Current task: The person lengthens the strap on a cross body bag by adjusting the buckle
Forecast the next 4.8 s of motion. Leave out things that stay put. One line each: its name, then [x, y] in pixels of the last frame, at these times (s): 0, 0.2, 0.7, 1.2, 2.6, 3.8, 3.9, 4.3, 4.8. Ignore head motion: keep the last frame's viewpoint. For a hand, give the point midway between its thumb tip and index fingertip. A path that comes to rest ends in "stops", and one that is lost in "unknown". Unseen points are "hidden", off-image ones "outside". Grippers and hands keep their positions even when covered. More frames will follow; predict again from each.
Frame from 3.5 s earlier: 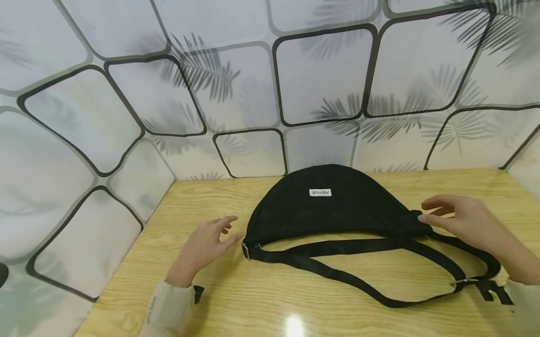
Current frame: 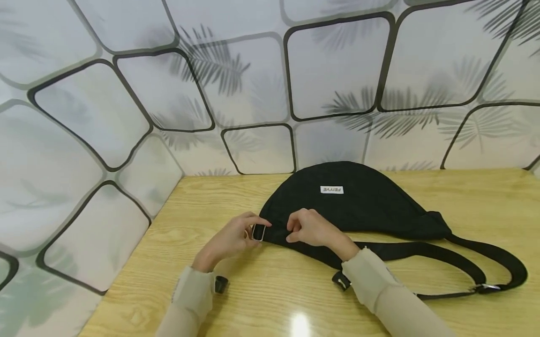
right hand: [287, 236] [285, 234] [281, 229] [275, 228] [286, 232] [293, 232] [293, 232] [282, 230] [290, 232]

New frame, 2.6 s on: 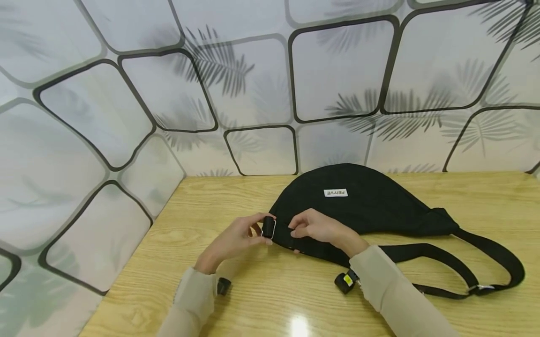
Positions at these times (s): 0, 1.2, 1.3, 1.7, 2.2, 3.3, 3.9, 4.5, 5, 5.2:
right hand: [289, 233] [296, 234] [295, 233] [285, 231] [293, 233] [279, 224] [271, 229] [279, 226] [299, 220] [303, 220]

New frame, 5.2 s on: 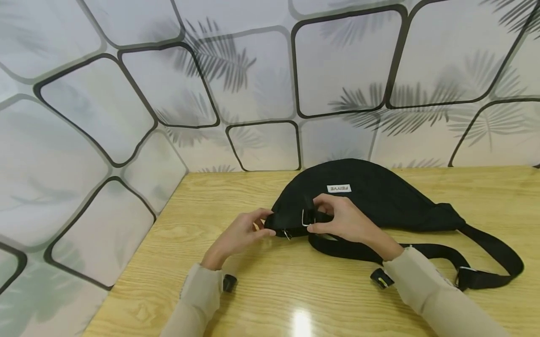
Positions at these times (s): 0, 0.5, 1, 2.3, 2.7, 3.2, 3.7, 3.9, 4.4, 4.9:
left hand: [275, 223] [272, 221] [270, 220] [309, 214] [330, 216] [336, 221] [335, 221] [334, 220] stops
right hand: [308, 217] [321, 217] [329, 217] [334, 218] [335, 217] [337, 218] [340, 220] [346, 219] stops

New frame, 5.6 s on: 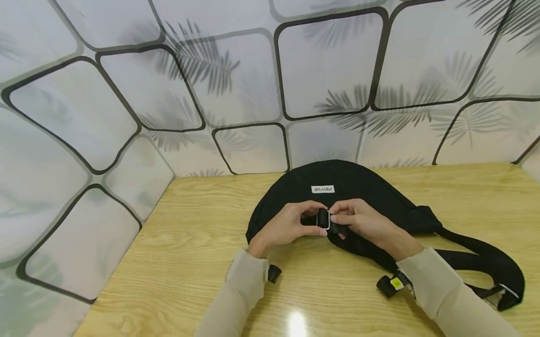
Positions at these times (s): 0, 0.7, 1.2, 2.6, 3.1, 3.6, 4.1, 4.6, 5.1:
right hand: [329, 219] [334, 221] [332, 219] [340, 224] [333, 223] [333, 218] [333, 215] [330, 210] [320, 218]

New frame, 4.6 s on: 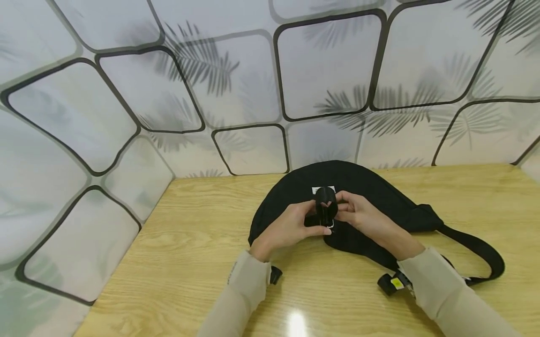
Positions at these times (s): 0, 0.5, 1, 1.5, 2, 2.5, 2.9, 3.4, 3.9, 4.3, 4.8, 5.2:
left hand: [330, 221] [325, 224] [324, 222] [319, 223] [312, 223] [298, 222] [287, 217] [293, 225] [330, 221] [353, 219] stops
right hand: [330, 210] [319, 219] [322, 220] [330, 220] [346, 220] [358, 216] [361, 218] [359, 217] [354, 217] [354, 216] [357, 214] [369, 221]

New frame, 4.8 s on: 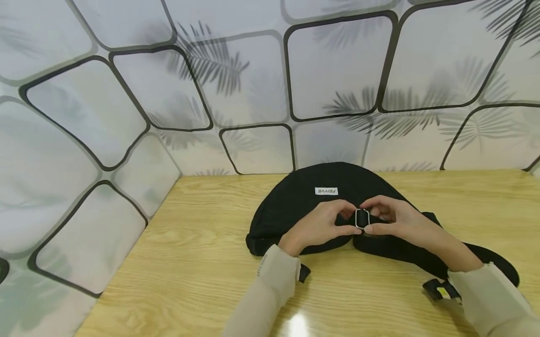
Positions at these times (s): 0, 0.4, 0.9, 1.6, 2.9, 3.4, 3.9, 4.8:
left hand: [359, 222] [355, 221] [360, 219] [366, 221] [368, 224] [356, 209] [361, 214] [357, 211]
right hand: [363, 216] [375, 224] [375, 223] [369, 220] [371, 220] [376, 221] stops

